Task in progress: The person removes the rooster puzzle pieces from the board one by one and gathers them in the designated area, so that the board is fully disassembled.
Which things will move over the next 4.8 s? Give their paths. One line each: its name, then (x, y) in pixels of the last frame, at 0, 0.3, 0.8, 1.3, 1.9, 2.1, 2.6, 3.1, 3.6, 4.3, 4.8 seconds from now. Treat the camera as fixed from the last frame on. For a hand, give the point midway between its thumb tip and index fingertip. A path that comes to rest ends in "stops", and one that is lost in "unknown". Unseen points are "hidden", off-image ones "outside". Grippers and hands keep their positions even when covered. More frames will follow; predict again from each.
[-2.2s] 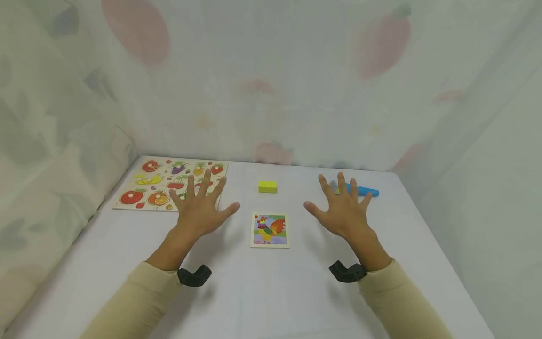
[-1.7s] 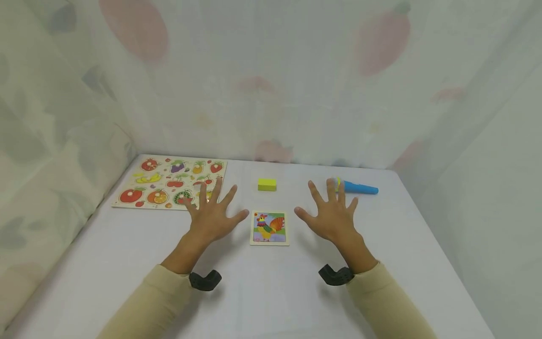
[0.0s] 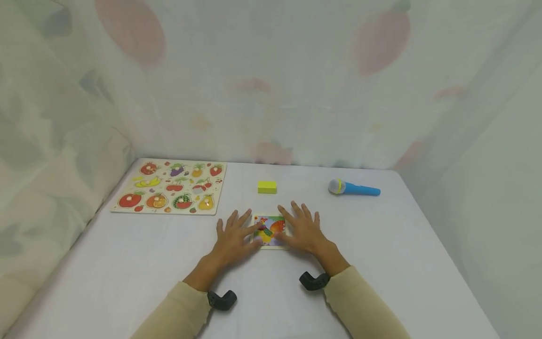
right hand: (271, 221) (266, 223) (260, 221) (255, 221) stops

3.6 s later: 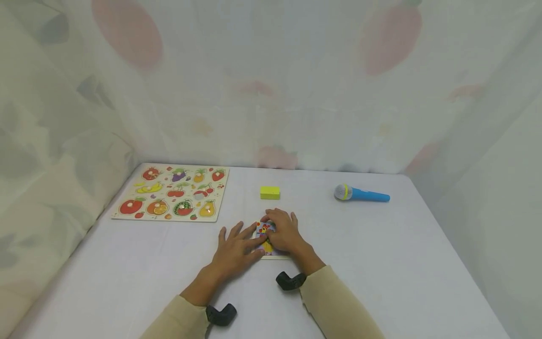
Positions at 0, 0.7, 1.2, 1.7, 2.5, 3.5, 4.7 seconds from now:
rooster head puzzle piece: (264, 229) (264, 230) (264, 229) (264, 229) (265, 227) (264, 228) (315, 217)
right hand: (258, 227) (259, 226) (257, 227) (258, 225) (254, 227) (255, 225) (312, 213)

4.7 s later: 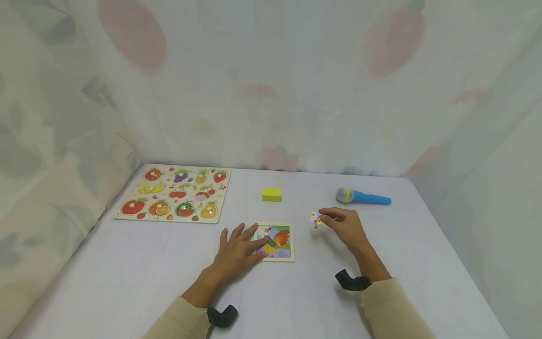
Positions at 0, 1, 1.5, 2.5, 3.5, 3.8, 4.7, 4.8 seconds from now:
rooster head puzzle piece: (317, 219) (329, 232) stops
right hand: (314, 215) (328, 228) (330, 220) (280, 207) (262, 226) (262, 226) (261, 234) (261, 234)

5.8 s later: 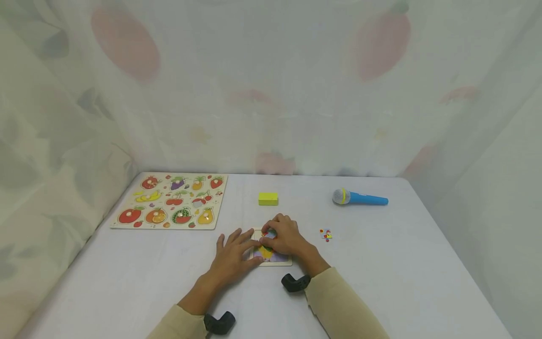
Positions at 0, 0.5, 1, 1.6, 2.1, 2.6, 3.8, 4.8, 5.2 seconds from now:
blue and green puzzle piece with red tab: (271, 234) (271, 234) (270, 235) (270, 236) (269, 233) (272, 233) (273, 232) (288, 214) (327, 215)
right hand: (255, 239) (255, 241) (254, 239) (255, 242) (256, 235) (257, 234) (259, 233) (278, 213) (319, 216)

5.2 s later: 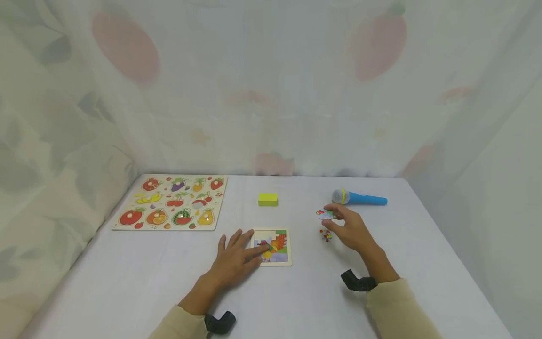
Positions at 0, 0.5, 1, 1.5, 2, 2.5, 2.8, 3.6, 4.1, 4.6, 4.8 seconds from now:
blue and green puzzle piece with red tab: (326, 215) (355, 227) (352, 231) stops
right hand: (318, 216) (348, 227) (345, 231) (335, 218) (303, 212) (279, 222) (269, 235) (269, 243) stops

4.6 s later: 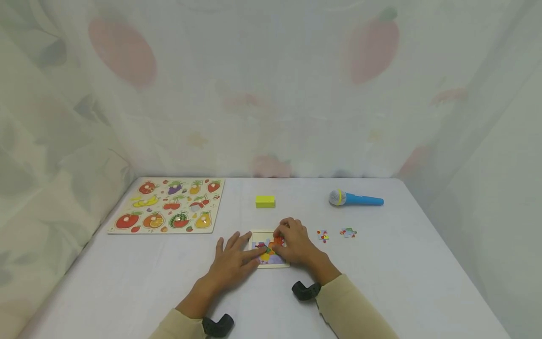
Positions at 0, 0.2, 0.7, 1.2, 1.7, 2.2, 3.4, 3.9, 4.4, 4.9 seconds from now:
right hand: (267, 244) (266, 244) (267, 245) (267, 246) (273, 229) (272, 237) (269, 247) (267, 245) (267, 244) (267, 237)

